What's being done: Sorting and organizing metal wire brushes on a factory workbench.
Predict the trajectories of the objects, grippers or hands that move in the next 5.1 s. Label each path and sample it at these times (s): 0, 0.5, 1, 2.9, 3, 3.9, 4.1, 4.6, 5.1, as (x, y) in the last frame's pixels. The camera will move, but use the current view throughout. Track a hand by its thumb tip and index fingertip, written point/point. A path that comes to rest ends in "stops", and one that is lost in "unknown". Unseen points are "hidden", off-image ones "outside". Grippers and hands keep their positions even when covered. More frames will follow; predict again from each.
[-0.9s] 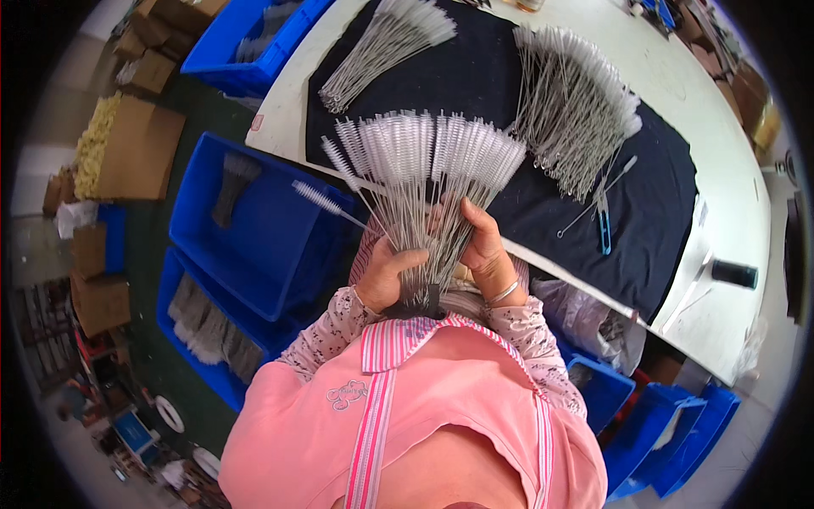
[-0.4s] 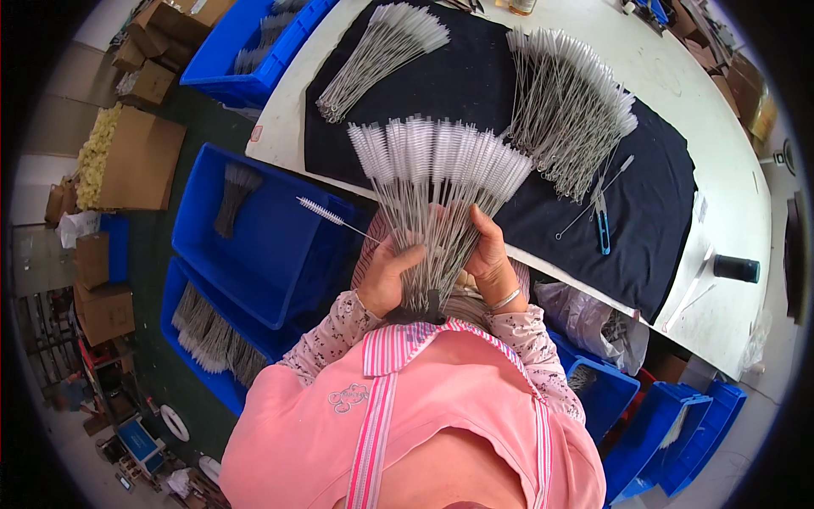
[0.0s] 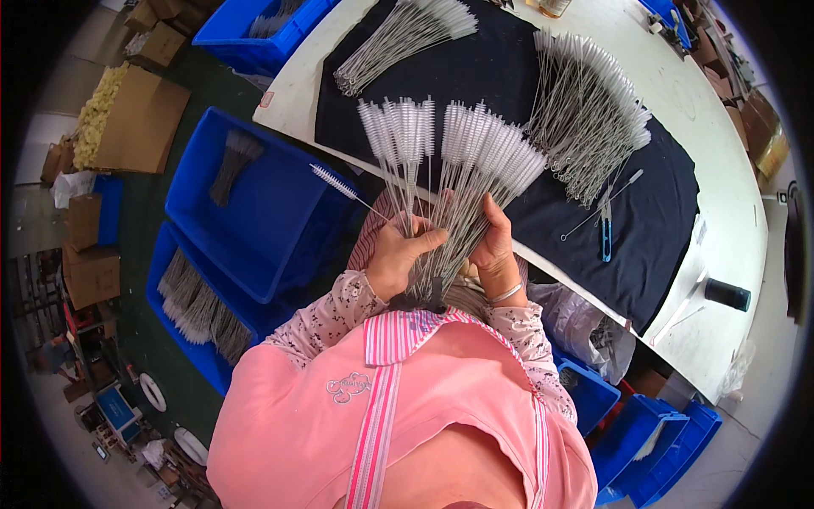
bundle of white-bristled wire brushes: (445, 188) (449, 182) (465, 177) (480, 179) (479, 176) (483, 180) (481, 177) (478, 174) (456, 160)
bundle of white-bristled wire brushes: (401, 38) (401, 38) (401, 38) (379, 16) (377, 14) (414, 34) (415, 30) outside (412, 137)
left hand: (444, 234)/(433, 228) (424, 223)/(424, 223) (468, 255)/(457, 211) (364, 51)/(359, 38) (365, 49)/(360, 36) (373, 52)/(376, 35) (375, 50)/(375, 32) (338, 31)/(324, 9) (423, 185)/(418, 169)
right hand: (491, 194)/(460, 186) (495, 195)/(462, 186) (481, 199)/(445, 184) (469, 200)/(455, 173) (470, 199)/(457, 172) (472, 198)/(457, 168) (471, 195)/(457, 168) (462, 184)/(452, 175) (436, 150)/(441, 140)

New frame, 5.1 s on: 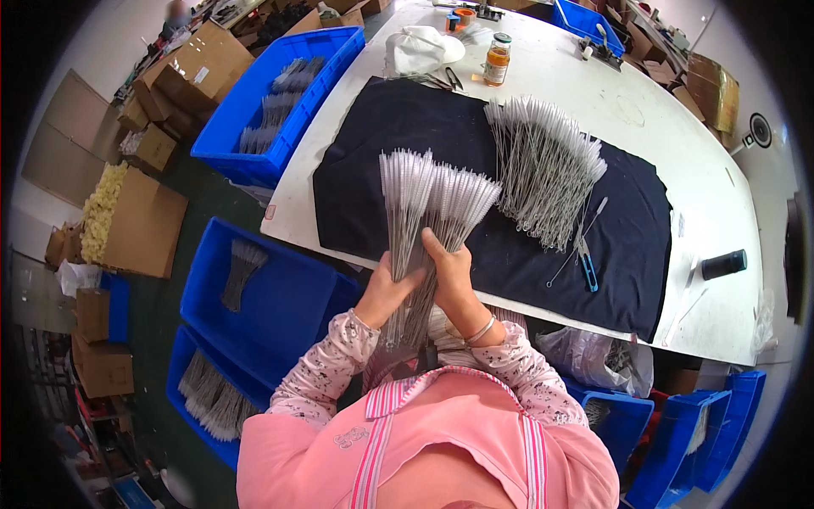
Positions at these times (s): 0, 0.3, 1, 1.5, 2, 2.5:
bundle of white-bristled wire brushes: (444, 242) (444, 243) (444, 250) (438, 192) (287, 274) (260, 298)
bundle of white-bristled wire brushes: (403, 229) (406, 246) hidden hidden hidden hidden
left hand: (421, 269)/(414, 256) (429, 294)/(421, 269) (456, 326)/(443, 257) (474, 267)/(434, 205) (321, 301)/(294, 277) (269, 325)/(248, 306)
right hand: (426, 236)/(428, 227) (427, 244)/(425, 236) (477, 249)/(443, 236) (434, 205)/(432, 193) (318, 233)/(313, 212) (280, 238)/(267, 222)

